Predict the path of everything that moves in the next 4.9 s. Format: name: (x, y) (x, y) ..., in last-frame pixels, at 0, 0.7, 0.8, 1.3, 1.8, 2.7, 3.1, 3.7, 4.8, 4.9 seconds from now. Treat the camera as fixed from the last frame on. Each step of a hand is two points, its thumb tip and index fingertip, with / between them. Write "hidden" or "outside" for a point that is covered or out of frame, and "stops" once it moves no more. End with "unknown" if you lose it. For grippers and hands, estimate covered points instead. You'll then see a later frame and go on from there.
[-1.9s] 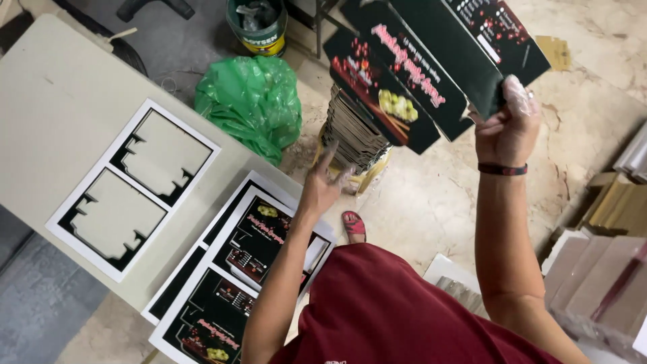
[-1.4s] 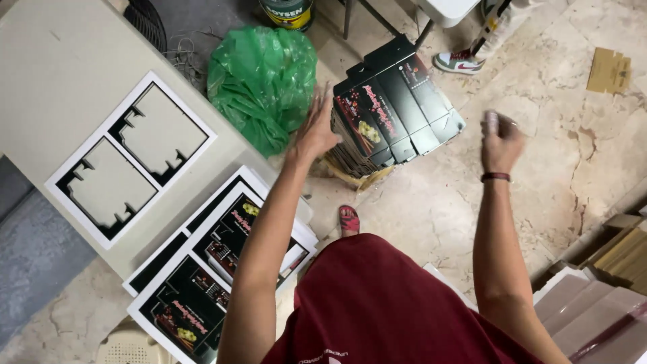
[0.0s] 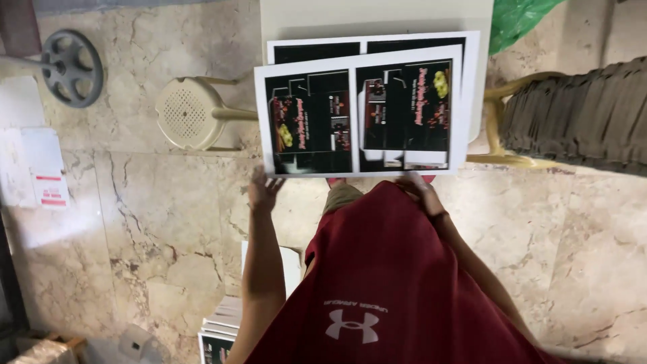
white-bordered die-cut sheets: (356, 116) (348, 103) (351, 106) (355, 108) (357, 113) (343, 107) (345, 105) (354, 109) (351, 7) outside
bunch of dark printed box blanks: (308, 121) (298, 109) (301, 111) (309, 114) (315, 116) (303, 116) (306, 114) (306, 121) (321, 132) (321, 132)
left hand: (262, 166)/(258, 164) (331, 142)/(305, 106) (334, 145)/(308, 100) (307, 154)/(330, 124) (305, 158)/(340, 128) (310, 137)/(338, 120) (308, 137)/(319, 114) (284, 135)/(254, 124) (249, 43)/(229, 33) outside
right hand: (408, 173)/(399, 174) (345, 158)/(361, 149) (349, 160)/(357, 149) (349, 158)/(341, 173) (316, 157)/(308, 172) (297, 152)/(306, 172) (296, 157)/(297, 160) (449, 141)/(461, 135) (480, 31)/(498, 24) outside

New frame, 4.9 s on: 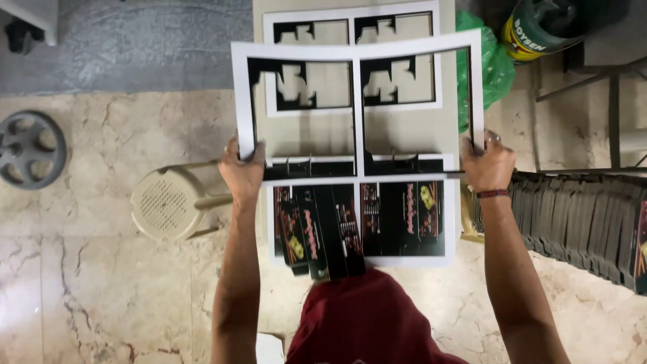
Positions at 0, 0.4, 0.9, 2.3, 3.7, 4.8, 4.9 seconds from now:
white-bordered die-cut sheets: (357, 113) (348, 50) (351, 55) (350, 73) stops
bunch of dark printed box blanks: (321, 231) (321, 231) (321, 231) (331, 223) (548, 266) (646, 232) outside
left hand: (262, 143)/(242, 135) (274, 75)/(254, 70) (286, 110)/(302, 88) (318, 253)/(289, 232) (508, 288)/(506, 255) (614, 190)/(606, 158) (572, 194)/(568, 159)
right hand: (463, 142)/(479, 140) (434, 72)/(448, 65) (418, 107)/(421, 103) (358, 250)/(367, 226) (602, 291)/(609, 283) outside outside

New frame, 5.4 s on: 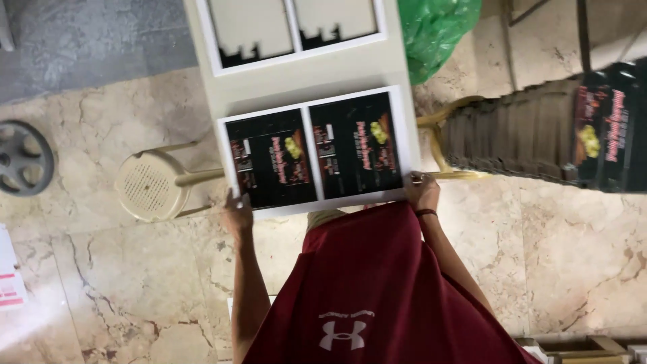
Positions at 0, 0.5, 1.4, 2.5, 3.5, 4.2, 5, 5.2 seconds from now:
white-bordered die-cut sheets: (312, 154) (304, 153) (311, 150) (309, 155) (304, 156) (303, 162) (314, 174) (308, 168)
left hand: (246, 195)/(230, 188) (235, 193)/(222, 184) (238, 177)/(226, 170) (243, 198)/(230, 189) (229, 203)/(239, 195) (240, 215)/(242, 216) (251, 224)/(225, 211) (347, 180)/(322, 153)
right hand: (406, 174)/(411, 172) (401, 177)/(413, 173) (413, 194)/(427, 185) (407, 187)/(414, 188) (405, 185)/(412, 187) (379, 188)/(374, 203) (389, 191)/(401, 185) (379, 183)/(394, 184)

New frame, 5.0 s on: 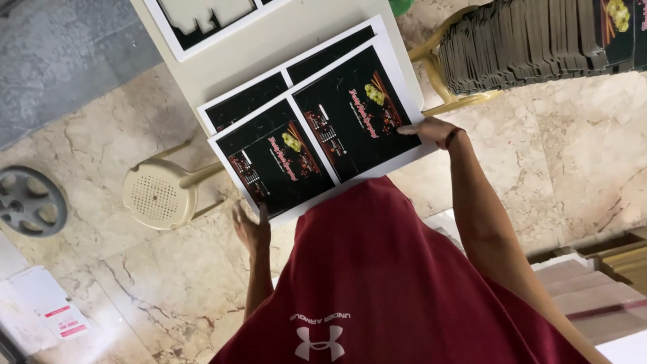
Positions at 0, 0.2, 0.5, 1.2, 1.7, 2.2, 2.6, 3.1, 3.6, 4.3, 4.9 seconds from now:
white-bordered die-cut sheets: (315, 138) (307, 133) (307, 133) (303, 134) (303, 134) (308, 139) (303, 137) (311, 140) stops
left hand: (266, 206)/(236, 200) (351, 134)/(318, 111) (391, 118)/(345, 88) (368, 123)/(343, 84) (358, 121)/(346, 83) (368, 119)/(367, 94) (376, 124)/(365, 79) (340, 165)/(363, 139) (348, 157)/(377, 122) (359, 139)/(378, 122) (384, 143)/(385, 95)
right hand: (400, 134)/(410, 124) (387, 128)/(402, 125) (384, 133)/(411, 132) (376, 127)/(399, 119) (371, 118)/(389, 111) (348, 81)/(374, 78) (358, 78)/(385, 69) (413, 150)/(396, 161) (357, 162)/(363, 176) (362, 166)/(357, 167) (379, 147)/(370, 148)

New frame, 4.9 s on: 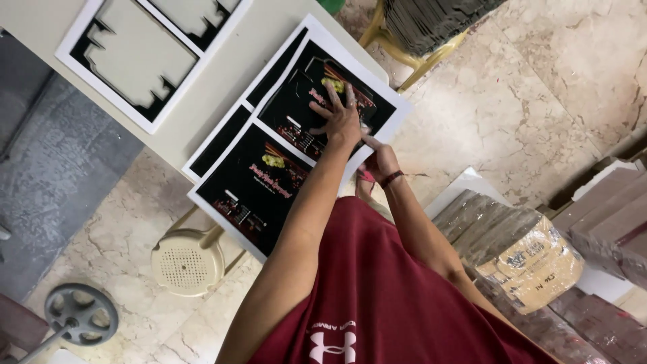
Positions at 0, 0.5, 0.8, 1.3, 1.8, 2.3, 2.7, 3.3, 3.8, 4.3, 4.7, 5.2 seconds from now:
white-bordered die-cut sheets: (298, 152) (296, 153) (293, 151) (294, 148) (293, 149) (295, 150) (295, 152) (302, 157) (297, 155) (291, 163) (295, 157) (296, 156)
left hand: (366, 131)/(348, 85) (343, 149)/(350, 100) (353, 126)/(354, 93) (354, 129)/(354, 87) (354, 127)/(354, 87) (358, 128)/(356, 88) (349, 126)/(355, 89) (248, 175)/(226, 164) (233, 179)/(222, 162) (290, 228)/(279, 188) (293, 211)/(287, 179) (302, 218)/(297, 179)
right hand: (363, 136)/(356, 141) (361, 134)/(364, 150) (357, 134)/(356, 143) (356, 131)/(355, 136) (355, 128)/(363, 142) (352, 134)/(354, 149) (348, 134)/(350, 144) (330, 222)/(331, 214) (300, 232)/(307, 228) (282, 243)/(280, 243) (301, 234)/(302, 235) (310, 217)/(312, 218)

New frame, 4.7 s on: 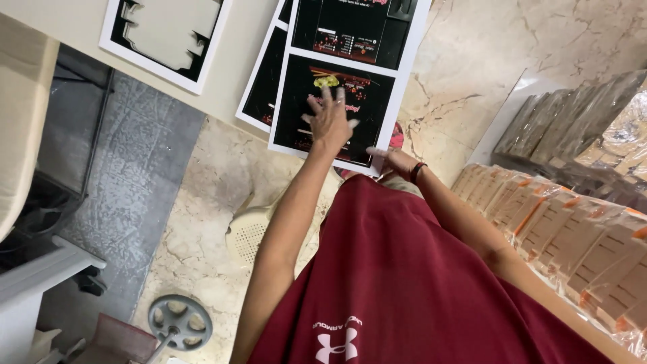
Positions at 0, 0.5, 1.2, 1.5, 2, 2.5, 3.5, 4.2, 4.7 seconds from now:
white-bordered die-cut sheets: (342, 62) (343, 62) (345, 62) (342, 60) (340, 63) (336, 61) (357, 65) (386, 63) (321, 79)
left hand: (355, 122)/(340, 90) (365, 129)/(350, 87) (376, 110)/(341, 70) (370, 109)/(342, 67) (355, 124)/(372, 95) (360, 126)/(364, 94) (316, 30)/(283, 16) (314, 102)/(309, 82) (358, 123)/(375, 119)
right hand: (368, 149)/(368, 155) (374, 127)/(375, 134) (378, 117)/(379, 125) (371, 114)/(372, 118) (358, 119)/(376, 122) (360, 110)/(373, 119) (387, 50)/(403, 64) (458, 9)/(460, 1) outside

